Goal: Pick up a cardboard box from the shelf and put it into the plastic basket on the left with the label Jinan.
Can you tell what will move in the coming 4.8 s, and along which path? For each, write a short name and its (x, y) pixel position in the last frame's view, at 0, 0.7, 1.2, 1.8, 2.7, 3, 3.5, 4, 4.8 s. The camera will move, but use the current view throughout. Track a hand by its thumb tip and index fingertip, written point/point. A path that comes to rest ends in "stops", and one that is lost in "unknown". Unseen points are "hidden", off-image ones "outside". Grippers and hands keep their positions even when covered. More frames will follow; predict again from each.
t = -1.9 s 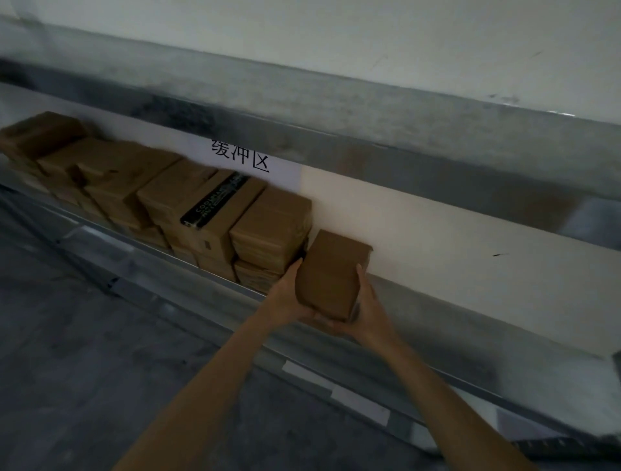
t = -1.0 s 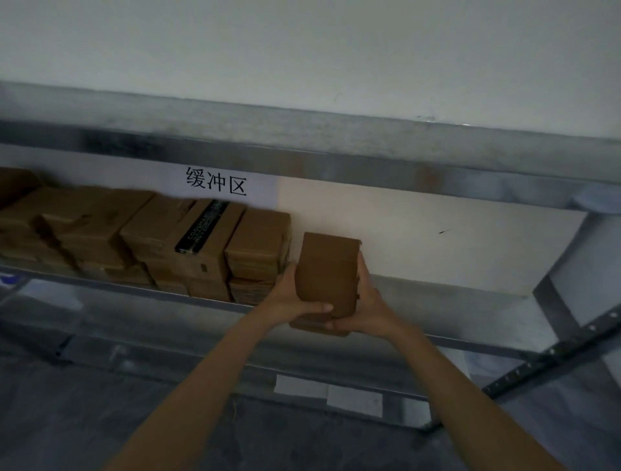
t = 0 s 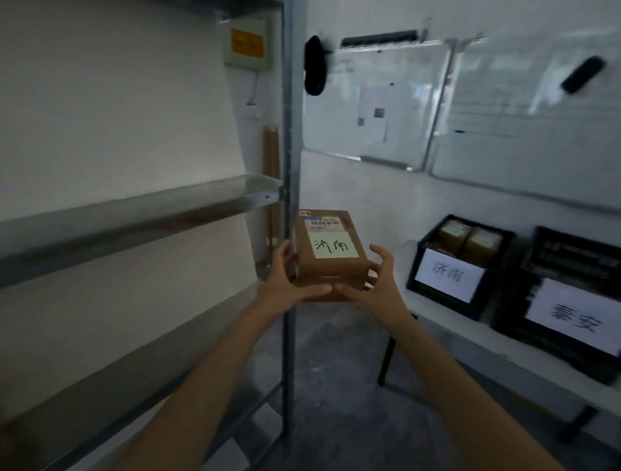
cardboard box with Jinan note: (330, 253) (536, 264) (604, 276) (562, 232) (465, 225) (451, 237) (441, 251) (441, 260) (450, 240)
left hand: (330, 289)/(289, 242) (535, 307)/(491, 248) (589, 319)/(554, 261) (545, 264)/(526, 228) (440, 218)/(436, 214) (431, 218)/(428, 214) (426, 220)/(424, 218) (427, 223)/(426, 221) (441, 209)/(435, 200)
right hand: (338, 291)/(366, 249) (514, 310)/(554, 262) (568, 312)/(620, 270) (538, 256)/(577, 229) (455, 231)/(481, 224) (445, 243)/(462, 238) (434, 247)/(451, 258) (435, 272)/(449, 259) (458, 227)/(466, 219)

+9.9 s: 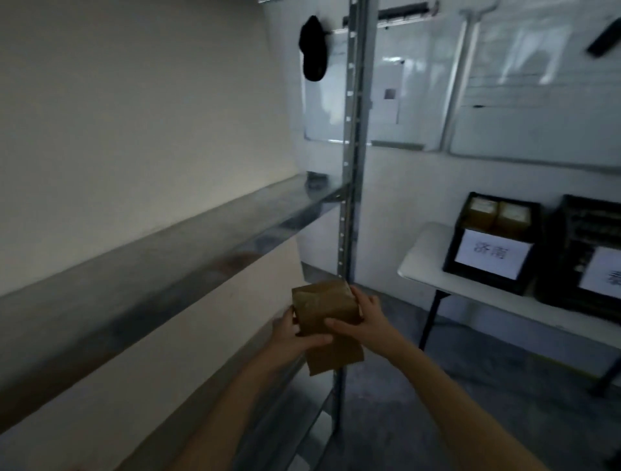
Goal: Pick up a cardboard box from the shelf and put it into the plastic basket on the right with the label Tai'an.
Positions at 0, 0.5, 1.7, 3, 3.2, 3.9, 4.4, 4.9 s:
cardboard box with Tai'an note: (327, 325) (480, 240) (588, 194) outside outside (614, 262) stops
left hand: (333, 338)/(311, 308) (477, 261)/(448, 242) (576, 216)/(562, 198) (590, 199)/(587, 195) (587, 198)/(584, 195) (584, 202)/(583, 200) stops
right hand: (324, 320)/(347, 283) (480, 259)/(503, 238) (566, 217)/(608, 195) (617, 270)/outside (615, 265)/outside (607, 284)/outside (606, 288)/outside (610, 286)/outside

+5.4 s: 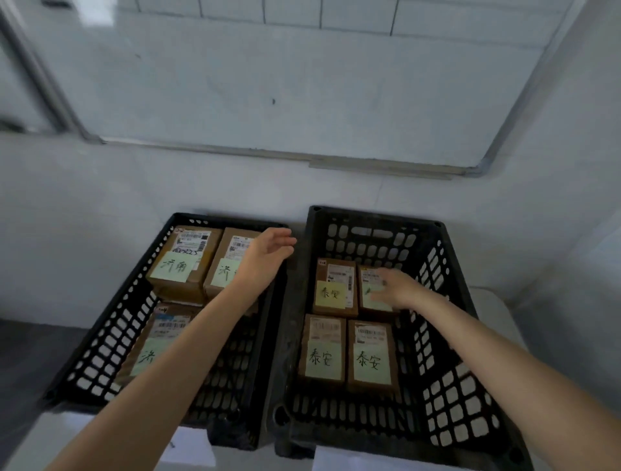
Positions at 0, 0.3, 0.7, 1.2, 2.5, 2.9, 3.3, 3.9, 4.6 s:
left hand: (289, 248)/(290, 233) (212, 237)/(172, 205) unknown
right hand: (367, 297)/(366, 279) (296, 237)/(303, 199) outside unknown

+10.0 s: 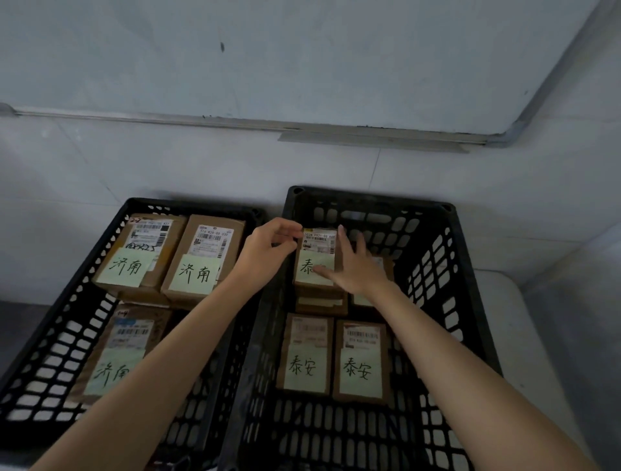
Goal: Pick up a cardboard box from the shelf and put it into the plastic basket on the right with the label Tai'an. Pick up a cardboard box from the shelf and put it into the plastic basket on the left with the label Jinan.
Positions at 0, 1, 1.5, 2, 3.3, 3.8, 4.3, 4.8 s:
left hand: (292, 241)/(301, 228) outside unknown
right hand: (313, 266)/(343, 224) outside/(10, 190) unknown

